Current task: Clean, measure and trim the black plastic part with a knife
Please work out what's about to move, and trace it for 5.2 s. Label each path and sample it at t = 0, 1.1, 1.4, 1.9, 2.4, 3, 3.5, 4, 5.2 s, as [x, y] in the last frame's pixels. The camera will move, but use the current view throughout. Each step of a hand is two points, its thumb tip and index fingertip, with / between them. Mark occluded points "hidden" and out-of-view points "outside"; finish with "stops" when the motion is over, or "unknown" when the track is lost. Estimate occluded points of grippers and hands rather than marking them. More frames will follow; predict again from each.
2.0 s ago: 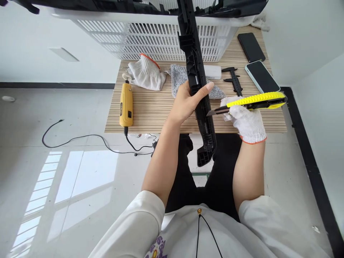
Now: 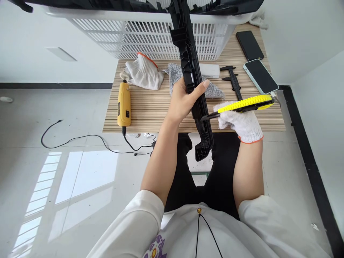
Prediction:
yellow utility knife: [240, 107] [247, 97] [247, 97] [246, 97] [243, 97] [247, 97] [251, 102] [256, 104] hidden
right hand: [220, 108]/[218, 109] [219, 95]/[226, 103] [220, 95]/[226, 103] [220, 94]/[226, 103] [218, 95]/[227, 103] [223, 92]/[227, 102] [220, 99]/[224, 105] [229, 96]/[233, 101] unknown

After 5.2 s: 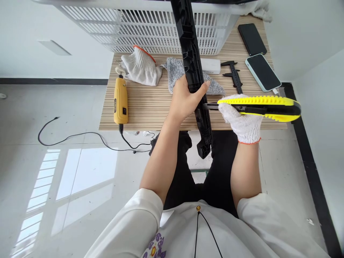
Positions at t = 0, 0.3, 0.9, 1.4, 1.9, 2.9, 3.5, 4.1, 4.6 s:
long black plastic part: [190, 52] [193, 54] [192, 53] [190, 53] [189, 53] [188, 55] [186, 55] outside [197, 1]
yellow utility knife: hidden hidden [244, 102] [245, 101] [249, 100] [246, 101] [245, 101] [213, 122] [220, 100]
left hand: [213, 82]/[195, 90] [215, 83]/[197, 90] [211, 73]/[193, 88] [209, 72]/[192, 88] [203, 73]/[192, 86] [201, 74]/[190, 85] [201, 73]/[189, 84] [157, 29]/[163, 58] [200, 106]/[205, 94]

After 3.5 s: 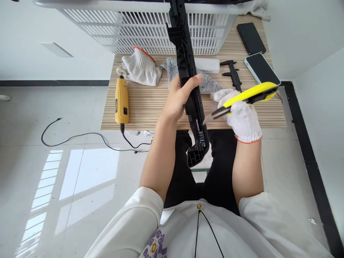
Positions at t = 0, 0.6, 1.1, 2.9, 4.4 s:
long black plastic part: [185, 54] outside [194, 1] outside outside
yellow utility knife: [243, 99] [211, 120] [219, 98] [235, 97] [228, 98]
left hand: [200, 73]/[189, 83] [156, 29]/[161, 57] [199, 104]/[204, 93] [174, 81]/[179, 82] [202, 107]/[195, 80]
right hand: [221, 102]/[218, 103] [198, 137]/[198, 136] [213, 89]/[203, 102] [217, 96]/[222, 85] [253, 85]/[226, 88]

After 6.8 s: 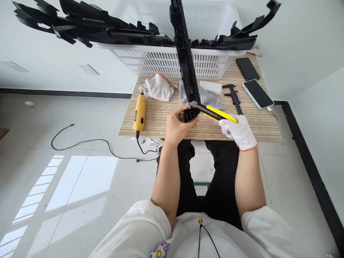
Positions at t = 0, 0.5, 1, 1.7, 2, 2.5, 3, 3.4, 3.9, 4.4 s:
right hand: [218, 123]/[219, 125] [219, 122]/[223, 127] [218, 121]/[223, 126] [216, 125]/[222, 127] [217, 124]/[222, 125] [217, 123]/[223, 125] [216, 124]/[222, 125] [217, 123]/[219, 122] [220, 121]/[225, 123] [221, 120]/[226, 124]

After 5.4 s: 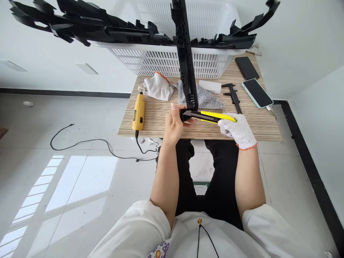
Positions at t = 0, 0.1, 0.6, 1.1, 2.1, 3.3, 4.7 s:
yellow utility knife: [212, 117] [214, 110] [215, 110] [213, 114] [212, 118] [212, 116] [214, 114]
left hand: [173, 102]/[190, 108] [174, 101]/[192, 109] [175, 101]/[191, 109] [175, 101]/[192, 109] [167, 100]/[193, 113] stops

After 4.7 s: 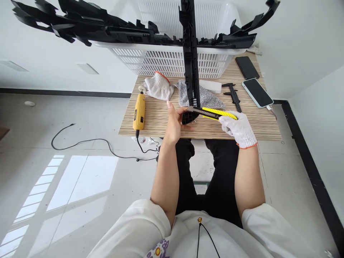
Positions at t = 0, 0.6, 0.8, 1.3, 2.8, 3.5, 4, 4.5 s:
yellow utility knife: [213, 113] [211, 118] [213, 116] [211, 118] [220, 103] [214, 115] stops
left hand: [166, 100]/[193, 111] [164, 100]/[193, 111] [164, 100]/[193, 111] [165, 99]/[192, 112] [190, 104]/[194, 113] [171, 99]/[191, 110] stops
right hand: [216, 121]/[220, 120] [216, 122]/[219, 119] [217, 121]/[219, 118] [217, 121]/[220, 120] [226, 108]/[229, 112] [220, 118]/[222, 117] [219, 119]/[222, 118] [220, 118]/[227, 123]

